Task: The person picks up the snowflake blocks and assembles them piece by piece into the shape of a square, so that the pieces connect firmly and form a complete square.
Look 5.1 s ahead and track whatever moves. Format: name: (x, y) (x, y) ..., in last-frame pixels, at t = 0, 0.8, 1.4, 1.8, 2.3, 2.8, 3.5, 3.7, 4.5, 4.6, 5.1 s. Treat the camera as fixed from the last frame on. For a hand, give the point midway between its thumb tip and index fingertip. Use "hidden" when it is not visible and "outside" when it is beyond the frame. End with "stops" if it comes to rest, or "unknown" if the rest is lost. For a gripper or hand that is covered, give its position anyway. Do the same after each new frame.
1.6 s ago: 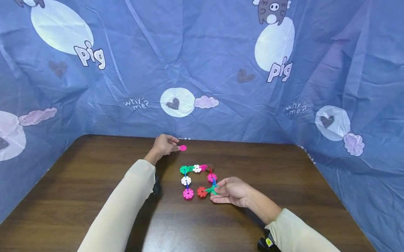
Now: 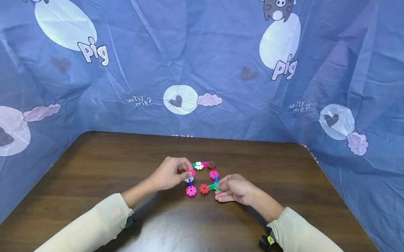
pink snowflake block: (192, 173) (196, 183) (195, 186) (195, 185) (196, 183) (197, 184) (198, 185) (198, 183) (198, 187) stops
left hand: (190, 171) (194, 181) (193, 184) (194, 183) (194, 182) (194, 183) (196, 182) (197, 181) (183, 185) (183, 186) (187, 186)
right hand: (214, 182) (204, 183) (201, 187) (200, 186) (199, 184) (202, 185) (204, 184) (206, 184) (204, 188) (203, 189) (197, 185)

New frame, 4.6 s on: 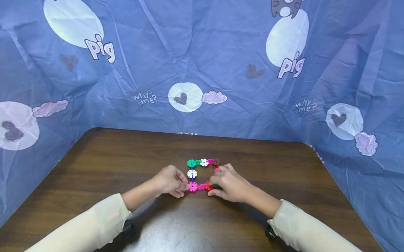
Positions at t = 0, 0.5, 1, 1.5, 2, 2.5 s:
right hand: (207, 187) (200, 183) stops

